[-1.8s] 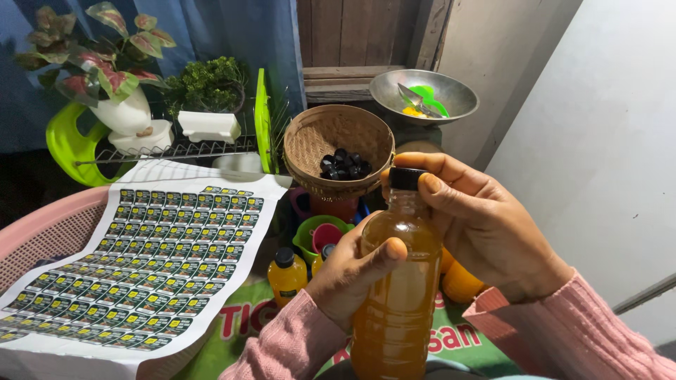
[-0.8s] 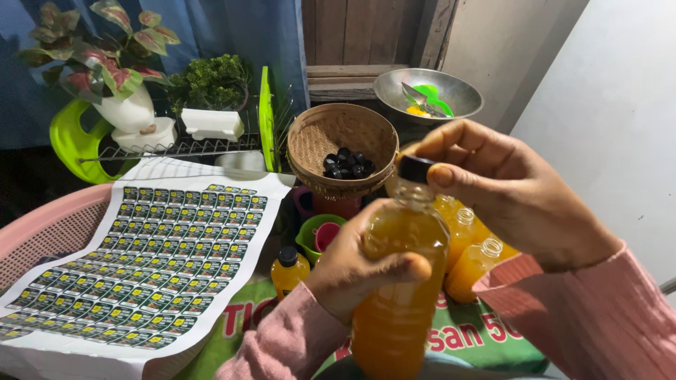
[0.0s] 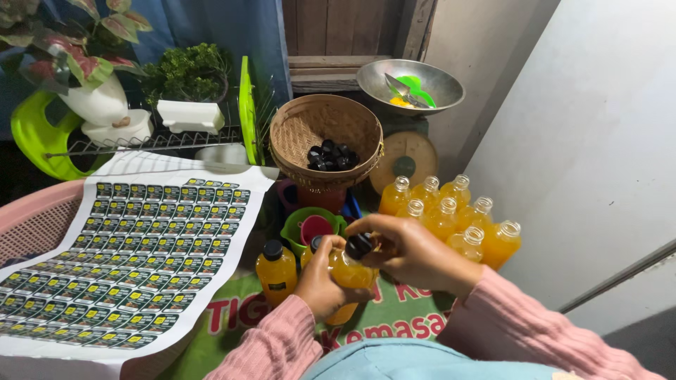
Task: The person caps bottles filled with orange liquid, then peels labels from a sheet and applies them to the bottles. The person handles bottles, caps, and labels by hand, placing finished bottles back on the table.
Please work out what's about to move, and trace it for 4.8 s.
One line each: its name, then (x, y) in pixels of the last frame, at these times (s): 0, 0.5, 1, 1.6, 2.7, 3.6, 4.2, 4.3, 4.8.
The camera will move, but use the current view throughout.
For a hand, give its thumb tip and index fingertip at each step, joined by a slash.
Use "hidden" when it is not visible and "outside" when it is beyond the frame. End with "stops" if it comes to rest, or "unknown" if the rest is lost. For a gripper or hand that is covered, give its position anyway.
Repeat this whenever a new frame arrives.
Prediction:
clear bottle of orange liquid: (346, 283) (347, 301) (344, 298) (338, 302) stops
black bottle cap: (359, 246) (352, 280) (347, 277) (339, 276) (338, 279) stops
left hand: (376, 296)/(351, 248) (364, 323)/(347, 274) (360, 315)/(345, 271) (354, 307)/(342, 275) (353, 308)/(344, 274) (354, 312)/(343, 281) (354, 309)/(341, 277) stops
right hand: (360, 265)/(345, 235) (354, 297)/(345, 272) (346, 293)/(340, 270) (343, 290)/(328, 271) (342, 296)/(331, 274) (351, 292)/(328, 274) (339, 311)/(330, 277) (339, 311)/(328, 278) (343, 306)/(330, 279)

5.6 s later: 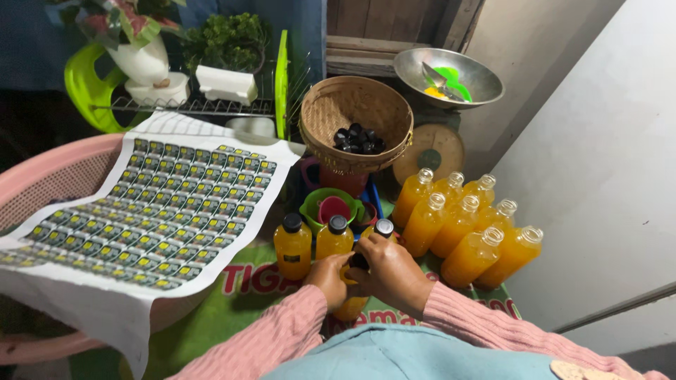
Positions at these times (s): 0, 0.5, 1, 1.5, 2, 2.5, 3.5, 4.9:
right hand: (352, 279)/(359, 258) (361, 279)/(353, 254) (360, 275)/(360, 259) (371, 273)/(350, 261) (355, 275)/(353, 251) (357, 284)/(352, 249) (364, 276)/(353, 252) (358, 279)/(355, 253)

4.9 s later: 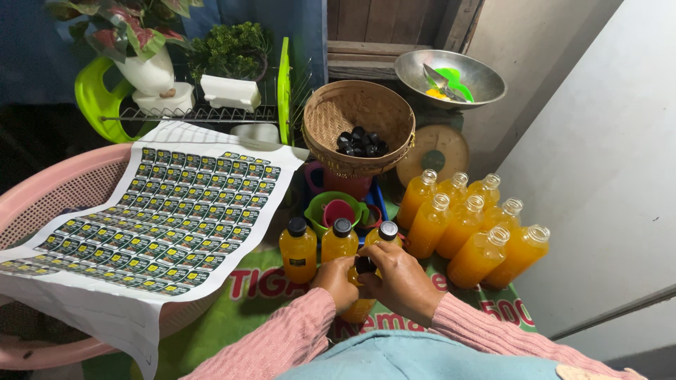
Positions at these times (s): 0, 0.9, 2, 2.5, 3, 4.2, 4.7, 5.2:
left hand: (373, 292)/(367, 264) (373, 295)/(366, 266) (369, 290)/(364, 263) (370, 290)/(365, 266) (364, 284)/(360, 263) (357, 284)/(359, 261) stops

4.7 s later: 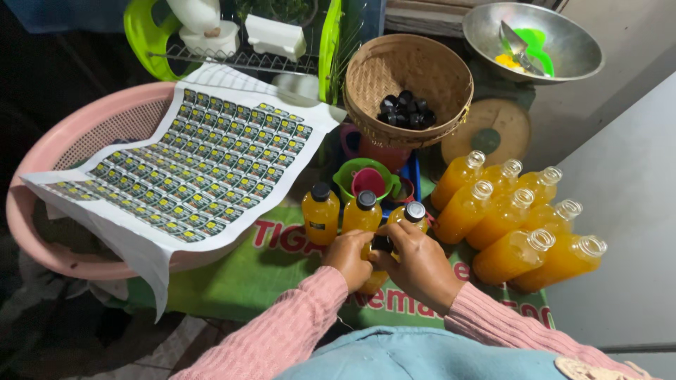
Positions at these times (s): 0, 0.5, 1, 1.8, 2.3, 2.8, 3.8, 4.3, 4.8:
clear bottle of orange liquid: (372, 268) (371, 268) (371, 268) (369, 269) (370, 270) (372, 269) (371, 271) (370, 272) (388, 277)
black bottle cap: (381, 244) (380, 245) (381, 244) (381, 246) (382, 246) (383, 249) (380, 248) (378, 249) (400, 253)
left hand: (365, 259)/(373, 234) (369, 260)/(375, 239) (369, 262)/(375, 238) (385, 264)/(378, 241) (386, 262)/(380, 238) (373, 279)/(369, 233) (368, 274)/(369, 238) (367, 272)/(368, 237) (385, 275)/(388, 243)
right hand: (375, 257)/(381, 237) (374, 260)/(375, 235) (375, 260)/(378, 232) (378, 278)/(383, 242) (378, 272)/(383, 248) (382, 269)/(384, 230) (372, 265)/(379, 235) (375, 264)/(374, 237) (392, 269)/(401, 251)

